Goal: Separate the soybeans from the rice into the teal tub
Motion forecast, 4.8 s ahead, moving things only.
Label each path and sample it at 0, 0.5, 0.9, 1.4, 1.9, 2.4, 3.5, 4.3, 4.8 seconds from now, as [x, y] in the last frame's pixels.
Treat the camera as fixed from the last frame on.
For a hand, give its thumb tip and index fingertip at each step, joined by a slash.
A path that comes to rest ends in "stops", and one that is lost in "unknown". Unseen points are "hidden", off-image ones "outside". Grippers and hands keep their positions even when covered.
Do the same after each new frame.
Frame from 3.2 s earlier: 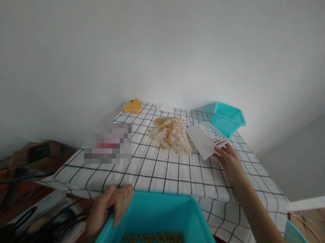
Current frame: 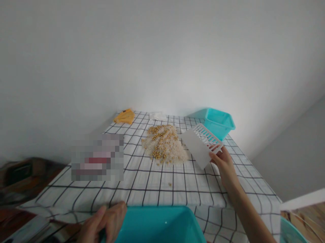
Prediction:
white slotted plastic scraper: [202, 144] [195, 146] [192, 145] [193, 144] [172, 184] [197, 144] [189, 144] [188, 144] [183, 150]
teal plastic tub with soybeans: [154, 227] [155, 228] [155, 229] [155, 230] [154, 233] [154, 234] stops
right hand: [208, 151]/[211, 145] [202, 153]/[204, 145] [201, 153]/[203, 145] [205, 152]/[206, 144] [194, 184]/[186, 171] [208, 152]/[208, 148] [199, 153]/[199, 145] [203, 153]/[202, 145] [199, 156]/[199, 150]

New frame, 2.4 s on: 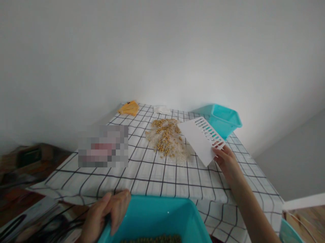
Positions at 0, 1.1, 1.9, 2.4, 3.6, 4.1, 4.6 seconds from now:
white slotted plastic scraper: [202, 139] [193, 139] [193, 139] [187, 145] [184, 149] [184, 150] [184, 152]
teal plastic tub with soybeans: [156, 222] [157, 222] [156, 223] [156, 223] [143, 232] [145, 235] [147, 237]
left hand: [111, 192]/[114, 239] [112, 193]/[116, 236] [109, 194]/[114, 239] [110, 194]/[114, 239] [103, 189]/[93, 235] [104, 193]/[100, 240] [104, 194]/outside
right hand: [212, 148]/[212, 144] [204, 149]/[204, 141] [207, 149]/[207, 141] [204, 151]/[203, 146] [203, 155]/[202, 149] stops

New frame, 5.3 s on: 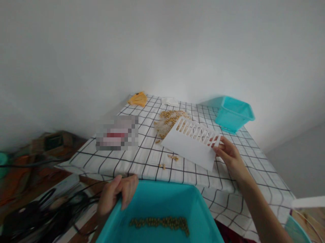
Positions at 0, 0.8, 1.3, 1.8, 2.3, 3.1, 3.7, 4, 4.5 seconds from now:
white slotted plastic scraper: [192, 142] [187, 149] [187, 156] [195, 138] [204, 135] [205, 135] [216, 136] [222, 123] [213, 119]
teal plastic tub with soybeans: [160, 215] [161, 216] [161, 216] [161, 216] [160, 214] [158, 208] [156, 204] [158, 197] [160, 186]
right hand: [213, 147]/[210, 142] [209, 151]/[206, 147] [210, 154]/[207, 150] [216, 143]/[213, 137] [222, 140]/[220, 134] [224, 139]/[222, 134] [234, 139]/[232, 137] [242, 125]/[238, 124] [220, 116]/[225, 118]

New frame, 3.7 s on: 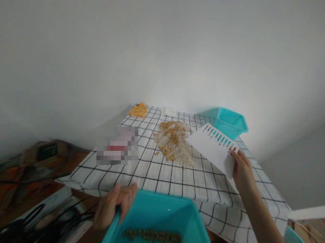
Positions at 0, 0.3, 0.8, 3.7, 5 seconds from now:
white slotted plastic scraper: [213, 148] [218, 135] [210, 130] [210, 132] [203, 132]
teal plastic tub with soybeans: [156, 220] [158, 213] [160, 200] stops
left hand: [120, 184]/[120, 227] [121, 173]/[119, 213] [122, 168]/[127, 202] [126, 171]/[127, 207] [121, 171]/[127, 205]
right hand: [231, 150]/[229, 148] [236, 137]/[233, 137] [217, 128]/[221, 129] [219, 130]/[221, 129] [225, 125]/[219, 127]

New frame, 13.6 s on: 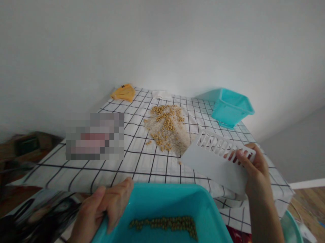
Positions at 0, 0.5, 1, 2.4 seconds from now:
white slotted plastic scraper: [218, 161] [200, 162] [197, 159] [195, 141]
left hand: [102, 188]/[107, 233] [113, 184]/[109, 232] [120, 191]/[114, 239] [107, 183]/[108, 231]
right hand: [236, 150]/[242, 157] [216, 146]/[220, 150] [211, 143]/[216, 147] [212, 130]/[218, 135]

